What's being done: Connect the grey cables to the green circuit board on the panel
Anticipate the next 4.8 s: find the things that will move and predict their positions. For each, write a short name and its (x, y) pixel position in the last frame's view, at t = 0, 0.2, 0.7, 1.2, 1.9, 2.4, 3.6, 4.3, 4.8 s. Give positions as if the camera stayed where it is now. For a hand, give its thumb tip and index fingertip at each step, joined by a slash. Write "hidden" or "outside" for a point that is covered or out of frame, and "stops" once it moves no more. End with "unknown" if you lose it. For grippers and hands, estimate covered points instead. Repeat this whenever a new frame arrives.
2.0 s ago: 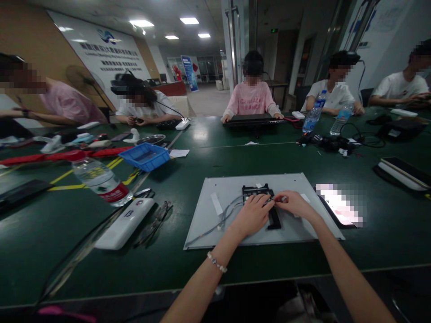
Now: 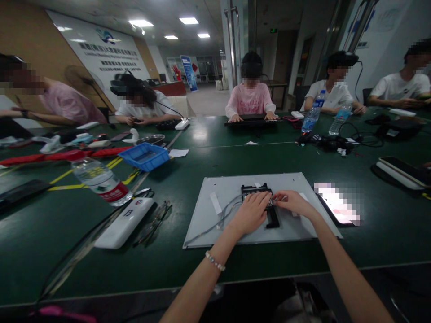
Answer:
long white tape strip: (215, 203) (215, 203) (215, 203) (215, 203) (216, 202) (221, 201) (228, 209) stops
left hand: (266, 211)/(273, 196) (267, 211)/(273, 196) (266, 212)/(274, 197) (268, 211)/(273, 194) (215, 201)/(217, 191) (213, 193)/(216, 193) (228, 210)/(228, 208) (225, 206)/(226, 205) (226, 207)/(225, 205)
right hand: (275, 203)/(273, 200) (275, 204)/(272, 201) (277, 206)/(274, 203) (277, 202)/(275, 202) (277, 198)/(275, 198) (281, 191)/(277, 189) (233, 229)/(230, 223) (234, 237)/(233, 232) (235, 237)/(235, 233)

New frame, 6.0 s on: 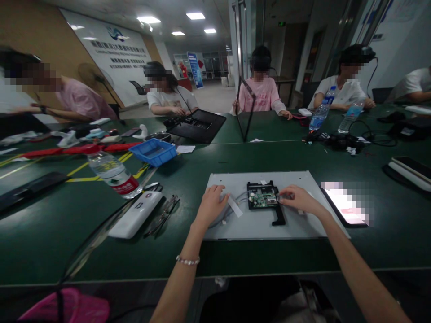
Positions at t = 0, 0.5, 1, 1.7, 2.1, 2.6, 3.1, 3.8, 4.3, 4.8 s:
long white tape strip: (235, 206) (236, 207) (234, 205) (235, 208) (235, 207) (224, 204) (222, 207) (222, 203) stops
short white ribbon cable: (281, 198) (282, 198) (294, 192) (295, 196) (295, 199) (289, 191) (289, 191) (290, 189) stops
short white ribbon cable: (263, 182) (263, 182) (263, 182) (264, 184) (283, 178) stops
left hand: (228, 194)/(227, 190) (228, 197)/(231, 195) (226, 196)/(231, 195) (231, 197)/(231, 197) (228, 196)/(231, 197) (224, 194)/(227, 196) (223, 195)/(227, 191) (262, 196)/(259, 179) (267, 201)/(261, 184) (267, 201)/(261, 184)
right hand: (282, 200)/(279, 196) (285, 197)/(283, 196) (293, 188)/(291, 184) (265, 183)/(262, 185) (285, 179)/(280, 178) (291, 190)/(286, 184) (290, 188)/(286, 187) (291, 186)/(288, 181) (289, 190)/(287, 188) (289, 188)/(288, 189)

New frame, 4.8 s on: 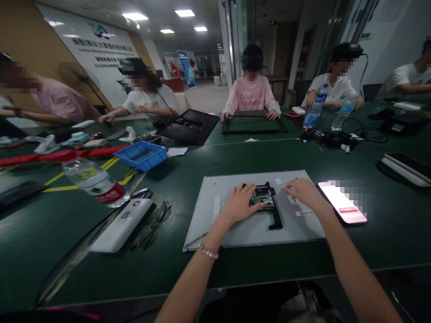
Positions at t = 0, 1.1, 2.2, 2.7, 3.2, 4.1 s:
short white ribbon cable: (287, 189) (257, 184) stops
short white ribbon cable: (278, 181) hidden hidden (282, 181) (280, 183) (287, 194)
right hand: (286, 189)/(286, 190) (261, 187)/(262, 189) (261, 186)/(258, 187) (282, 182)/(279, 176) (280, 185)/(279, 183) (288, 192)/(287, 193)

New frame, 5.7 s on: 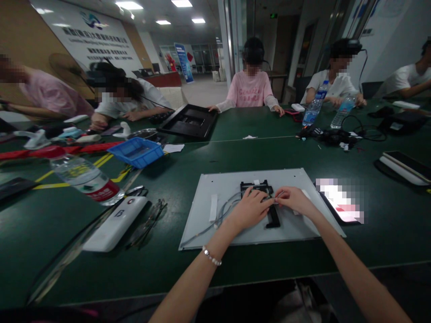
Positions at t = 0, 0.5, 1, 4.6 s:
left hand: (268, 209)/(276, 202) (269, 210)/(274, 205) (270, 210)/(274, 205) (340, 274)/(358, 265)

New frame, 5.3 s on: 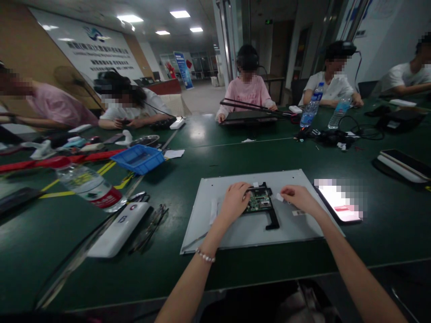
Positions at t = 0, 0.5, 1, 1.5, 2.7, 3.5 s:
left hand: (248, 193)/(253, 187) (256, 184)/(256, 187) (252, 180)/(251, 181) (263, 202)/(267, 191) (265, 204)/(270, 198) (265, 207)/(275, 205)
right hand: (282, 196)/(280, 197) (285, 193)/(281, 194) (284, 193)/(282, 194) (283, 199)/(281, 197) (279, 201)/(275, 202) (276, 204)/(273, 201)

